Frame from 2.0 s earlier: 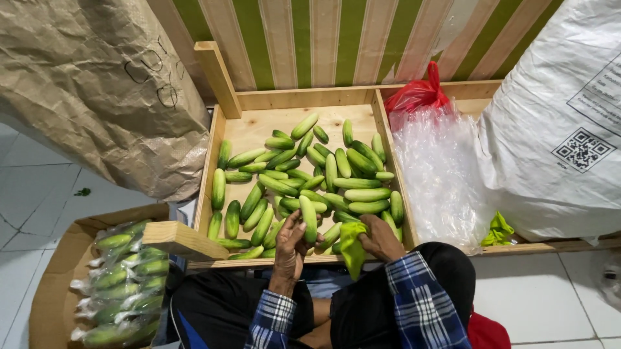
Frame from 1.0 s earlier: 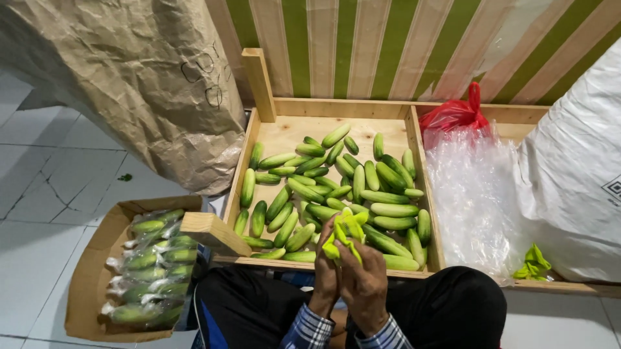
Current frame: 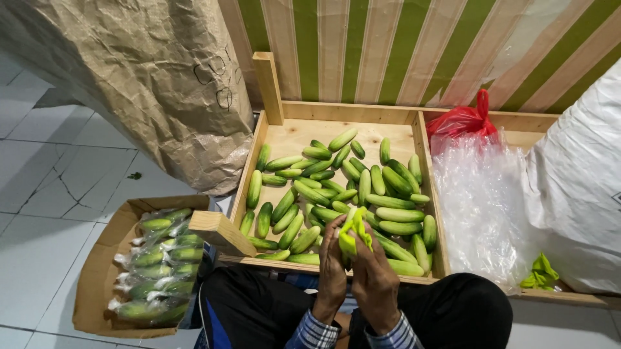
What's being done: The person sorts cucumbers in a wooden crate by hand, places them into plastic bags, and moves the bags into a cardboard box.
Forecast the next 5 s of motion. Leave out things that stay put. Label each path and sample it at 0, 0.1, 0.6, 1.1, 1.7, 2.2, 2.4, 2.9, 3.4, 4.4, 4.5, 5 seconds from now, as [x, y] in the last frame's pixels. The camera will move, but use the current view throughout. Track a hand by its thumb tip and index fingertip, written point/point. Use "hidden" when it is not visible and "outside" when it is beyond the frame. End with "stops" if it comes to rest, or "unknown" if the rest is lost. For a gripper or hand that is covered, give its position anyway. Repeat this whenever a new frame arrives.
green cucumber: [346, 252] [349, 251] [350, 247] [336, 224] [334, 236] [341, 209] [339, 244] [327, 211] [335, 242] [333, 245] [336, 238] [319, 217]
lime green cloth: [354, 231] [358, 224] [358, 216] [337, 249] [339, 210] [335, 235] [343, 213] [333, 230] [337, 216] [329, 220] [336, 205] [332, 241]
left hand: [335, 232]/[349, 218] [336, 234]/[350, 220] [337, 237]/[342, 222] [320, 227]/[332, 208] [323, 214]/[338, 206] [327, 218]/[336, 202] [334, 224]/[343, 210] [317, 215]/[340, 202] [326, 218]/[332, 199] [324, 218]/[330, 209] [328, 222]/[331, 210] [308, 209]/[320, 203]
right hand: [357, 253]/[352, 235] [360, 244]/[357, 225] [358, 236]/[360, 223] [343, 274]/[334, 256] [341, 229]/[340, 214] [338, 257]/[332, 237] [346, 235]/[340, 216] [335, 251]/[332, 232] [340, 238]/[336, 220] [335, 239]/[331, 218] [340, 223]/[338, 205] [333, 260]/[329, 242]

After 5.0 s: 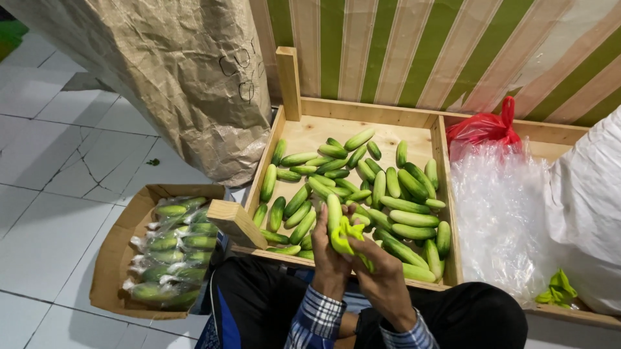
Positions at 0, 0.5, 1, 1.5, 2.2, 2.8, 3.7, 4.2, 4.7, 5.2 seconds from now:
green cucumber: [335, 214] [343, 216] [358, 242] [346, 215] [347, 211] [357, 240] [357, 212] [352, 224] [358, 212] [359, 236]
lime green cloth: [348, 239] [362, 248] [366, 203] [351, 248] [351, 225] [358, 207] [353, 236] [369, 224] [356, 241] [377, 206]
left hand: [324, 206]/[337, 201] [329, 205]/[337, 196] [347, 215]/[364, 208] [336, 206]/[344, 193] [340, 205]/[348, 197] [351, 211]/[363, 200] [351, 204]/[380, 196] [345, 202]/[377, 193] [348, 199]/[372, 197] [359, 205]/[379, 198]
right hand: [348, 258]/[345, 240] [361, 268]/[363, 253] [368, 214]/[368, 201] [357, 266]/[345, 248] [358, 247]/[354, 228] [365, 228]/[362, 208] [360, 250]/[353, 234] [369, 236]/[371, 222] [364, 255]/[356, 241] [380, 215]/[377, 203]

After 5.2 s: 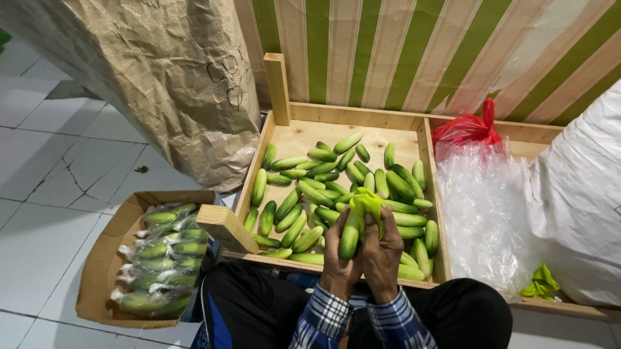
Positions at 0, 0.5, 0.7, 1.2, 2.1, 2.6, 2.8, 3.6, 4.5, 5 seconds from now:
green cucumber: [349, 238] [348, 215] [346, 213] [343, 214] [338, 215] [330, 227] [328, 230] [332, 237] [337, 241] [338, 243]
lime green cloth: [366, 207] [351, 245] [348, 244] [352, 216] [345, 233] [356, 249] [385, 235] [393, 258] [387, 268] [387, 268]
left hand: [348, 207]/[368, 200] [343, 199]/[350, 190] [333, 201]/[353, 194] [330, 214]/[357, 201] [315, 211]/[334, 198] [329, 218]/[330, 205] [329, 222]/[331, 209] [330, 227]/[335, 216] [336, 230]/[341, 221] [338, 231]/[346, 224]
right hand: [369, 217]/[366, 205] [349, 264]/[351, 247] [352, 262]/[344, 247] [355, 237]/[348, 217] [341, 249]/[334, 230] [360, 268]/[347, 256] [390, 248]/[385, 222] [379, 279]/[382, 270] [485, 222]/[506, 213] [505, 222]/[504, 220]

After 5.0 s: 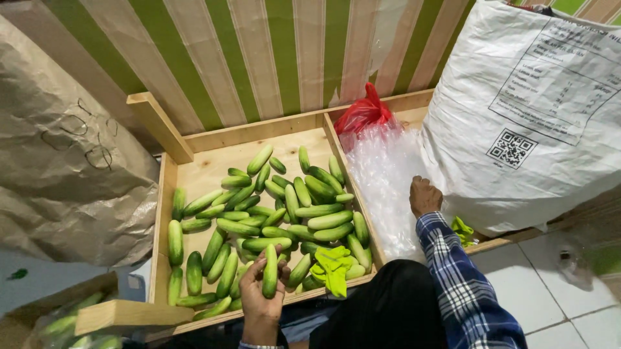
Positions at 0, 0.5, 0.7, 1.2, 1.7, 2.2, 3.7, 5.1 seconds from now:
green cucumber: [270, 270] [282, 270] [278, 271] [262, 274] [259, 272] [272, 276] [287, 244] [277, 258]
small clear plastic bag: hidden [315, 190] [299, 200] [281, 219] [261, 233] [260, 243] [256, 243] [262, 249]
left hand: [265, 259]/[273, 247] [279, 255]/[287, 243] [274, 256]/[273, 247] [256, 259]/[261, 255] [251, 257]/[253, 252] [255, 257]/[257, 249] [263, 261]/[264, 257] [256, 245]/[257, 242]
right hand: [418, 185]/[418, 183] [342, 189]/[337, 179] [318, 203]/[310, 194] [297, 220]/[292, 214] [281, 238]/[281, 232] [268, 254]/[270, 259] [269, 253]/[274, 240] [280, 268]/[273, 249]

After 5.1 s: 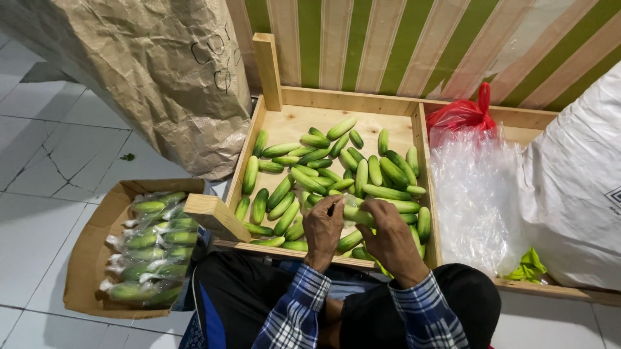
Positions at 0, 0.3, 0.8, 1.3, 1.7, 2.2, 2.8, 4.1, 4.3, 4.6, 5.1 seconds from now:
green cucumber: [360, 216] [356, 218] [357, 219] [357, 216] [352, 221] [347, 231] [346, 241] [347, 245] [348, 247] [342, 247] [340, 252]
small clear plastic bag: [347, 204] [325, 197] [337, 202] [356, 212] [351, 219] [348, 225] [356, 215] [353, 224] [357, 223] [348, 221] [343, 222]
left hand: [343, 199]/[344, 197] [353, 200]/[354, 198] [357, 201]/[356, 199] [362, 201]/[361, 199] [360, 202]/[359, 200] [356, 201]/[356, 196] [375, 228]/[372, 194] [369, 231]/[369, 237] [378, 241]/[373, 238] [368, 234]/[363, 237] [370, 236]/[361, 243]
right hand: [359, 226]/[360, 207] [354, 228]/[354, 212] [356, 231]/[356, 212] [357, 231]/[357, 218] [358, 228]/[361, 221] [362, 227]/[360, 221] [357, 224]/[362, 218] [360, 216]/[363, 216] [358, 203]/[354, 206] [362, 217]/[357, 202] [358, 214]/[354, 208]

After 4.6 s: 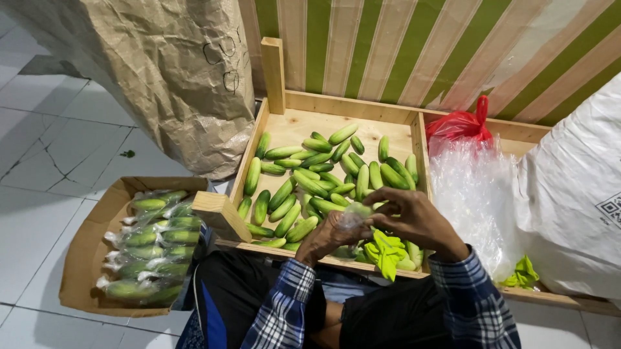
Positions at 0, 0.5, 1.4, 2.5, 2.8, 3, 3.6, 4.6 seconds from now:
green cucumber: [345, 247] [345, 252] [344, 252] [350, 243] [352, 251] [353, 245] [356, 245] [342, 226]
small clear plastic bag: [352, 222] [349, 223] [355, 222] [357, 228] [358, 232] [359, 231] [361, 232] [350, 220]
left hand: [371, 235]/[366, 238] [374, 237]/[365, 243] [378, 233]/[367, 247] [363, 209]/[369, 227] [367, 215]/[363, 233] [366, 214]/[373, 217] [367, 209]/[366, 224] [335, 191]/[346, 194]
right hand: [368, 217]/[363, 203] [363, 215]/[359, 209] [366, 209]/[359, 197] [357, 215]/[353, 207] [362, 220]/[357, 208] [362, 214]/[358, 206] [365, 211]/[361, 202] [365, 200]/[367, 194]

